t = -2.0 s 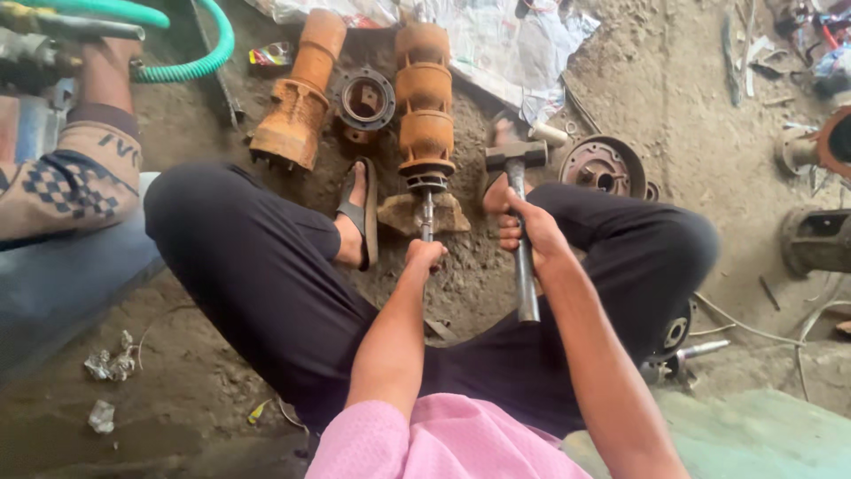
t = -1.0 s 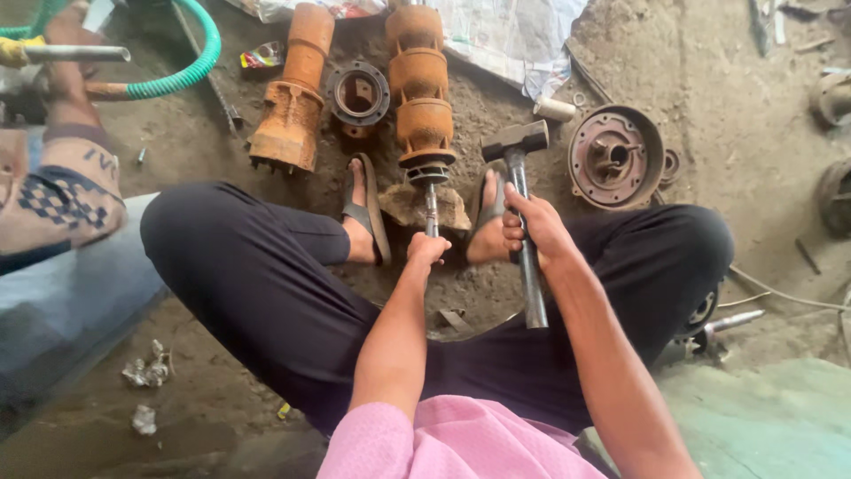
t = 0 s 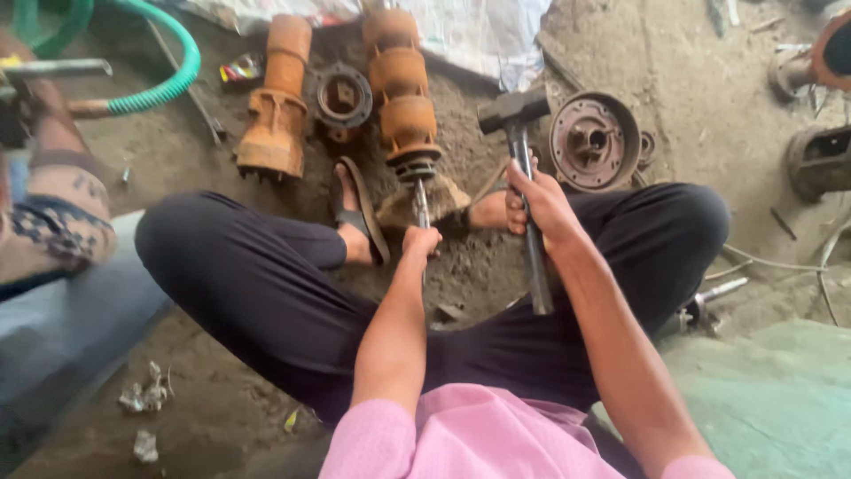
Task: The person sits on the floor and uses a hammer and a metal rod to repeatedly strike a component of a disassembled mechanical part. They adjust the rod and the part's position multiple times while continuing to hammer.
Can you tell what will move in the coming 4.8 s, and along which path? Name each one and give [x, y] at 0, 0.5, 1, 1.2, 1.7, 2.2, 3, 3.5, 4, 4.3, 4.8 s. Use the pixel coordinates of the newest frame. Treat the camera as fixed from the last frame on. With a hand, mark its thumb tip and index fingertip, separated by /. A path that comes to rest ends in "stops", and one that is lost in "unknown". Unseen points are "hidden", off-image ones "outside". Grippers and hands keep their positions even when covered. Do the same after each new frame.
steel-handled hammer: [525, 180] [514, 175] [522, 172] [521, 176] [516, 209] [520, 196] [513, 203] [477, 234] [462, 273] [464, 252] [466, 253]
metal rod (chisel): [423, 239] [411, 233] [428, 230] [419, 233] [401, 243] [414, 201] [406, 213] [396, 235] [397, 240] [390, 242] [386, 244]
left hand: [441, 231]/[436, 237] [423, 229]/[416, 235] [441, 211]/[428, 213] [432, 214]/[422, 216] [414, 220]/[414, 234] [437, 171]/[429, 187] [418, 183]/[419, 203] [399, 202]/[399, 221] [392, 194]/[398, 218] [385, 197]/[391, 223] [391, 206]/[394, 223]
right hand: [513, 163]/[514, 183] [501, 152]/[505, 173] [510, 147]/[514, 170] [512, 153]/[515, 174] [506, 185]/[505, 204] [510, 175]/[510, 196] [503, 170]/[502, 186] [470, 202]/[469, 214] [462, 244]/[454, 249] [456, 229]/[446, 234] [456, 235]/[450, 238]

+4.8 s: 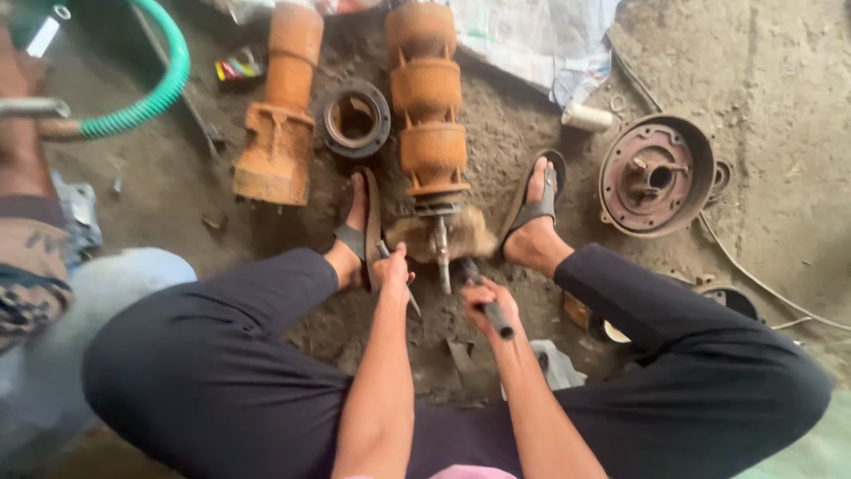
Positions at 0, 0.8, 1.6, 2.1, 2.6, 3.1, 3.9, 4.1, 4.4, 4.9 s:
steel-handled hammer: [485, 295] [489, 295] [500, 290] [507, 258] [532, 267] [495, 263] [478, 273] [478, 282] [486, 272] [490, 276]
metal rod (chisel): [398, 275] [405, 275] [409, 261] [417, 273] [428, 271] [405, 277] [407, 265] [406, 263] stops
left hand: [408, 233]/[409, 251] [408, 234]/[413, 255] [416, 226]/[418, 246] [423, 254]/[426, 252] [431, 246]/[436, 248] [402, 240]/[413, 249] [408, 241]/[413, 250] [407, 234]/[414, 242] [409, 231]/[419, 238] [402, 230]/[416, 238]
right hand: [477, 272]/[469, 277] [484, 262]/[479, 269] [489, 257]/[482, 274] [497, 242]/[494, 256] [529, 246]/[519, 255] [480, 244]/[482, 252] [471, 255]/[469, 276] [472, 257]/[466, 286] [468, 259]/[476, 280] [468, 276]/[483, 286]

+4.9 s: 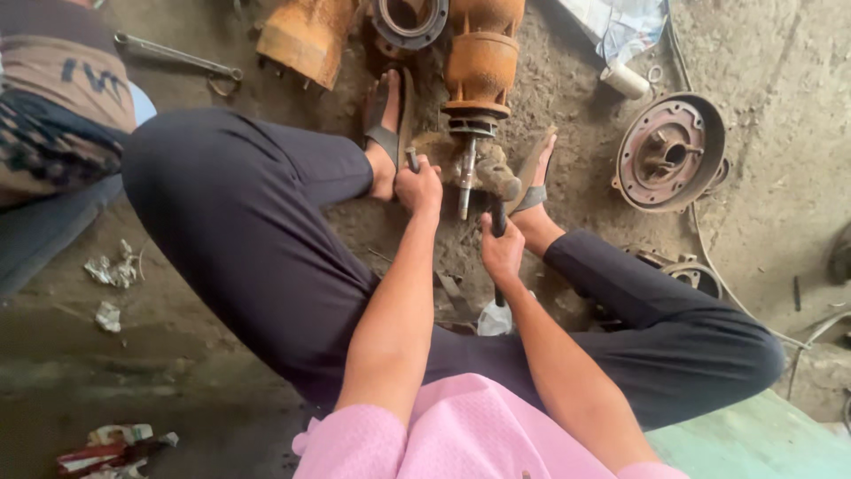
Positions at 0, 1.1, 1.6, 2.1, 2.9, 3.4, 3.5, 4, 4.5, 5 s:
steel-handled hammer: [499, 213] [496, 215] [580, 225] [562, 218] [552, 236] [548, 239] [547, 240] [545, 236] [565, 214] [559, 193]
metal rod (chisel): [416, 176] [414, 160] [436, 159] [428, 175] [441, 204] [438, 200] [436, 200] [438, 198] [422, 159] [436, 158]
rusty orange multi-stage pump assembly with shaft: [481, 56] [481, 56] [481, 56] [481, 56] [476, 72] [476, 73] [476, 72] [478, 72] [483, 57] [483, 57]
left hand: [422, 147]/[432, 160] [419, 131]/[414, 140] [441, 129]/[440, 139] [457, 161]/[431, 167] [468, 189]/[447, 193] [468, 187]/[446, 194] [467, 188]/[447, 195] [469, 191]/[444, 195] [455, 133]/[439, 149] [469, 128]/[448, 152]
right hand: [478, 208]/[487, 223] [469, 199]/[480, 206] [573, 193]/[580, 208] [563, 187]/[567, 206] [550, 212]/[547, 224] [547, 213]/[546, 229] [546, 213]/[545, 230] [542, 211]/[539, 224] [564, 186]/[562, 203] [561, 163]/[551, 178]

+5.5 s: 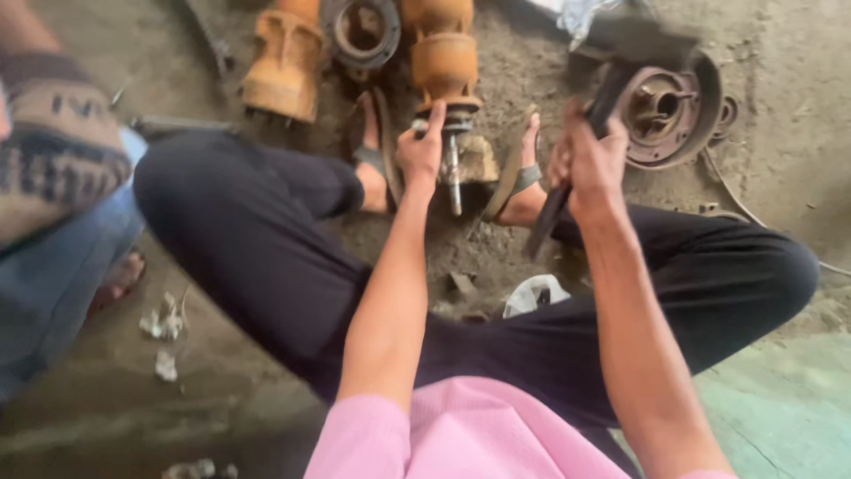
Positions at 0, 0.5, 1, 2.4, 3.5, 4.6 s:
steel-handled hammer: [598, 113] [569, 150] [578, 139] [662, 81] [581, 143] [668, 75]
metal rod (chisel): [419, 140] [487, 146] [497, 148] [503, 145] [500, 152] [495, 156]
left hand: [443, 103]/[439, 127] [518, 129]/[500, 140] [526, 126]/[513, 143] [523, 121]/[518, 128] [526, 132]/[519, 134] [516, 134]/[509, 148]
right hand: [572, 111]/[573, 133] [548, 153]/[558, 169] [571, 133]/[570, 156] [664, 69]/[654, 105] [606, 111]/[613, 138] [667, 28]/[655, 58]

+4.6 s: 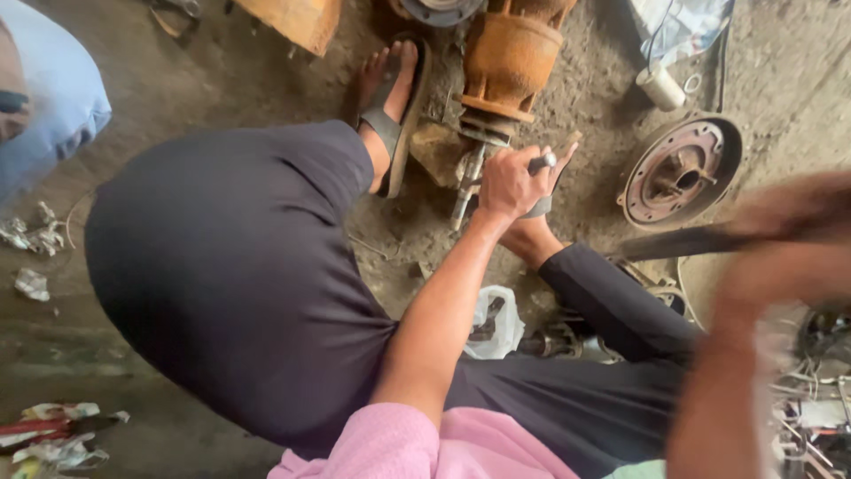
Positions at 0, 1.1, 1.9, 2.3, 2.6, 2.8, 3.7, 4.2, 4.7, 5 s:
steel-handled hammer: [758, 236] [808, 256] [658, 225] [607, 223] [752, 258] [604, 207] [572, 233] [555, 228] [724, 238] [603, 199]
metal rod (chisel): [516, 172] [514, 172] [520, 175] [515, 175] [513, 176] [516, 177] [466, 135] [476, 155] stops
left hand: [548, 160]/[534, 170] [547, 159]/[534, 167] [553, 161]/[541, 173] [553, 163]/[537, 173] [545, 165]/[533, 174] [549, 170]/[539, 170] [507, 142]/[471, 152] [510, 168]/[480, 170] [496, 159]/[491, 161] [498, 148]/[489, 156]
right hand: [790, 196]/[753, 206] outside/[845, 202] [661, 217]/[641, 236] [606, 217]/[602, 239] [847, 203]/[796, 210] [631, 201]/[624, 221] [571, 210]/[561, 228] [552, 210]/[547, 206] [776, 183]/[719, 170] [588, 189]/[583, 202]

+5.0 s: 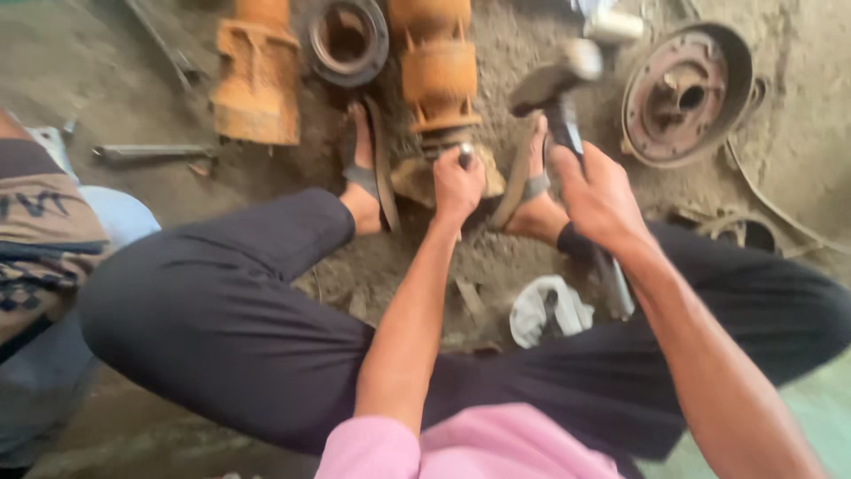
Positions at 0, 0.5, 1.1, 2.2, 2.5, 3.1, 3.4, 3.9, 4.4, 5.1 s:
steel-handled hammer: [574, 153] [558, 188] [694, 156] [586, 188] [587, 186] [582, 203] [578, 222] [566, 212] [534, 181] [670, 154]
metal rod (chisel): [463, 165] [444, 157] [484, 171] [434, 235] [442, 234] [463, 165] [466, 161] [469, 165] [464, 170] [519, 180]
rusty orange multi-stage pump assembly with shaft: [437, 67] [437, 67] [437, 67] [441, 99] [446, 109] [501, 138] stops
left hand: [479, 149]/[473, 159] [471, 149]/[453, 165] [501, 164]/[502, 153] [457, 225]/[446, 222] [465, 226]/[457, 221] [500, 159]/[468, 175] [500, 156]/[480, 155] [503, 169]/[471, 176] [497, 166]/[479, 171] [532, 163]/[528, 160]
right hand: [552, 150]/[560, 164] [552, 181]/[549, 205] [706, 99]/[657, 136] [585, 178]/[573, 201] [584, 178]/[571, 202] [581, 177]/[567, 202] [572, 179]/[563, 203] [557, 186]/[551, 209] [532, 186]/[544, 197] [651, 148]/[647, 173]

